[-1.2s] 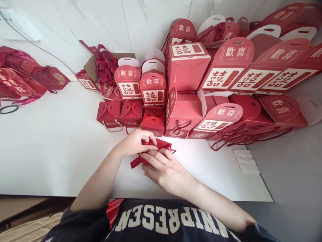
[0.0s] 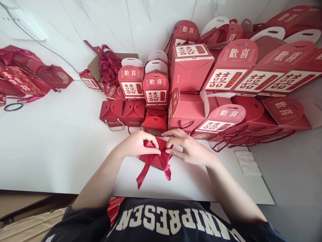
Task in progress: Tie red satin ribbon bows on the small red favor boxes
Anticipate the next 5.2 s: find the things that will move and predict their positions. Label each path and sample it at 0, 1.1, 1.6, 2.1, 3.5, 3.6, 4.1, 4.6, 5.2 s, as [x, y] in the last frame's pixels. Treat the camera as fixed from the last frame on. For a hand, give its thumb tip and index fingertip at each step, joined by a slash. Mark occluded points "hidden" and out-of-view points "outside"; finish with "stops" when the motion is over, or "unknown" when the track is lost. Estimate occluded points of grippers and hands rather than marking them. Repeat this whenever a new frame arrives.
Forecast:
small red favor box with tied bow: [156, 154] [124, 161] [5, 85] stops
small red favor box with gold handle: [112, 113] [112, 113] [112, 113] [106, 129] [163, 147] [163, 147] [163, 146] stops
left hand: [160, 154]/[157, 151] [124, 169]/[127, 142] unknown
right hand: [168, 152]/[169, 152] [174, 148]/[173, 151] [177, 147]/[176, 150] [179, 147]/[177, 150] [176, 152]/[173, 147] [172, 156]/[173, 150] [170, 159]/[170, 151] [163, 160]/[159, 141] [163, 160]/[159, 141]

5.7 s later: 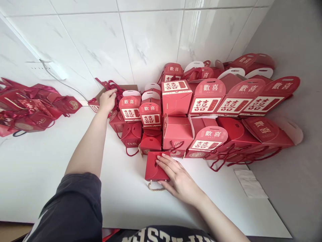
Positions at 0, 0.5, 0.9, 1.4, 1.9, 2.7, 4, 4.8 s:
red satin ribbon: hidden hidden [110, 92] [107, 111] [170, 171] [196, 189] [204, 175] [205, 174]
left hand: [116, 94]/[117, 91] [117, 87]/[116, 82] [114, 88]/[112, 87] [123, 100]/[126, 98] [172, 175]/[167, 168] [160, 174]/[160, 182] [191, 183]/[186, 189] [173, 181]/[171, 192]
right hand: [161, 182]/[156, 162] [161, 182]/[156, 162] [161, 181]/[157, 162] [165, 179]/[159, 166] [171, 162]/[168, 165] [232, 166]/[231, 162] [249, 163]/[256, 160] [250, 167]/[255, 165]

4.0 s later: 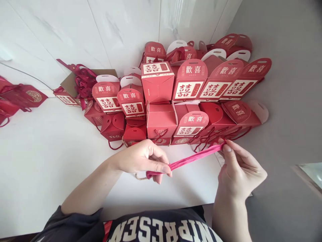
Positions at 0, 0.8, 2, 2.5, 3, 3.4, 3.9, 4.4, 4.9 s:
small red favor box with gold handle: [139, 164] [139, 164] [139, 164] [139, 164] [141, 155] [143, 156] [143, 157] [144, 159] [142, 159]
red satin ribbon: [185, 161] [186, 160] [187, 162] [173, 167] [181, 164] [180, 165] [160, 171] [158, 160] [155, 165]
left hand: [172, 171]/[169, 177] [155, 172]/[153, 183] [153, 159]/[148, 164] [141, 148]/[141, 151] [144, 156]/[146, 154] [148, 154]/[150, 154] [138, 151]/[139, 154] [143, 163]/[142, 148] [132, 155]/[134, 154]
right hand: [225, 145]/[230, 141] [225, 148]/[229, 146] [158, 160]/[155, 146] [156, 147]/[165, 158] [153, 150]/[161, 160] [153, 150]/[160, 160] [154, 152]/[152, 155] [154, 149]/[152, 156] [144, 150]/[147, 157]

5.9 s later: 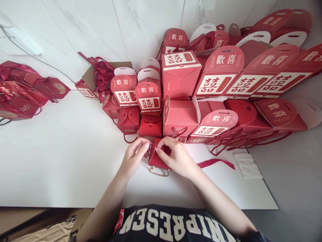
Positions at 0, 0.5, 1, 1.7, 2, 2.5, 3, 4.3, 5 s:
small red favor box with gold handle: [160, 155] [161, 155] [162, 155] [160, 154] [159, 154] [160, 158] [162, 165] stops
red satin ribbon: [200, 164] [172, 156] [163, 151] [164, 153] [162, 151] [162, 152] [173, 146] [169, 133] [171, 136]
left hand: [149, 144]/[151, 146] [140, 141]/[142, 144] [99, 139]/[94, 137] [156, 152]/[145, 154] [152, 148]/[145, 155] [131, 147]/[124, 155] [154, 114]/[151, 104] [176, 111]/[166, 102] [176, 134]/[167, 116]
right hand: [158, 148]/[159, 153] [157, 148]/[158, 153] [185, 149]/[183, 151] [171, 154]/[176, 162] [171, 153]/[180, 159] [189, 135]/[201, 139] [191, 117]/[198, 118] [178, 120]/[180, 121] [186, 118]/[190, 124]

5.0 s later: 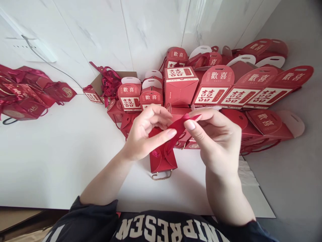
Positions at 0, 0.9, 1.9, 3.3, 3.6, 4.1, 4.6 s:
small red favor box with gold handle: [164, 159] [166, 162] [168, 163] [165, 168] [164, 169] [167, 167] [167, 167]
red satin ribbon: [173, 136] [173, 139] [188, 153] [164, 149] [162, 148] [171, 152] [172, 168]
left hand: [177, 136]/[170, 120] [165, 166]/[169, 162] [166, 172]/[170, 158] [169, 164]/[169, 166] [168, 164]/[170, 164] [170, 162]/[171, 164] [169, 161]/[167, 165]
right hand: [186, 121]/[189, 126] [180, 125]/[183, 130] [210, 145]/[210, 149] [174, 161]/[169, 155] [169, 154]/[168, 155] [188, 152]/[188, 150] [210, 157]/[210, 159]

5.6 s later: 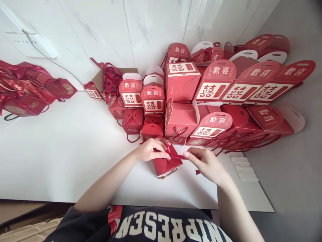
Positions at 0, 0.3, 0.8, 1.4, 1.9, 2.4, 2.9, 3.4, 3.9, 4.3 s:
red satin ribbon: [174, 155] [173, 156] [164, 157] [167, 151] [152, 163] [153, 162] [159, 160] [157, 162] [156, 162] [157, 168]
left hand: [170, 156]/[172, 159] [171, 157]/[171, 161] [172, 155]/[170, 159] [171, 159]/[166, 160] [171, 160]/[157, 158] [168, 162]/[162, 166] [162, 164]/[158, 164] [166, 165]/[162, 164] [165, 163]/[166, 164] [163, 162]/[163, 164]
right hand: [183, 153]/[186, 163] [178, 157]/[187, 169] [140, 174]/[143, 178] [133, 173]/[133, 172] [168, 154]/[169, 150] [166, 156]/[172, 160] [183, 154]/[192, 157] [164, 155]/[168, 159] [170, 170]/[171, 173] [170, 165]/[169, 164]

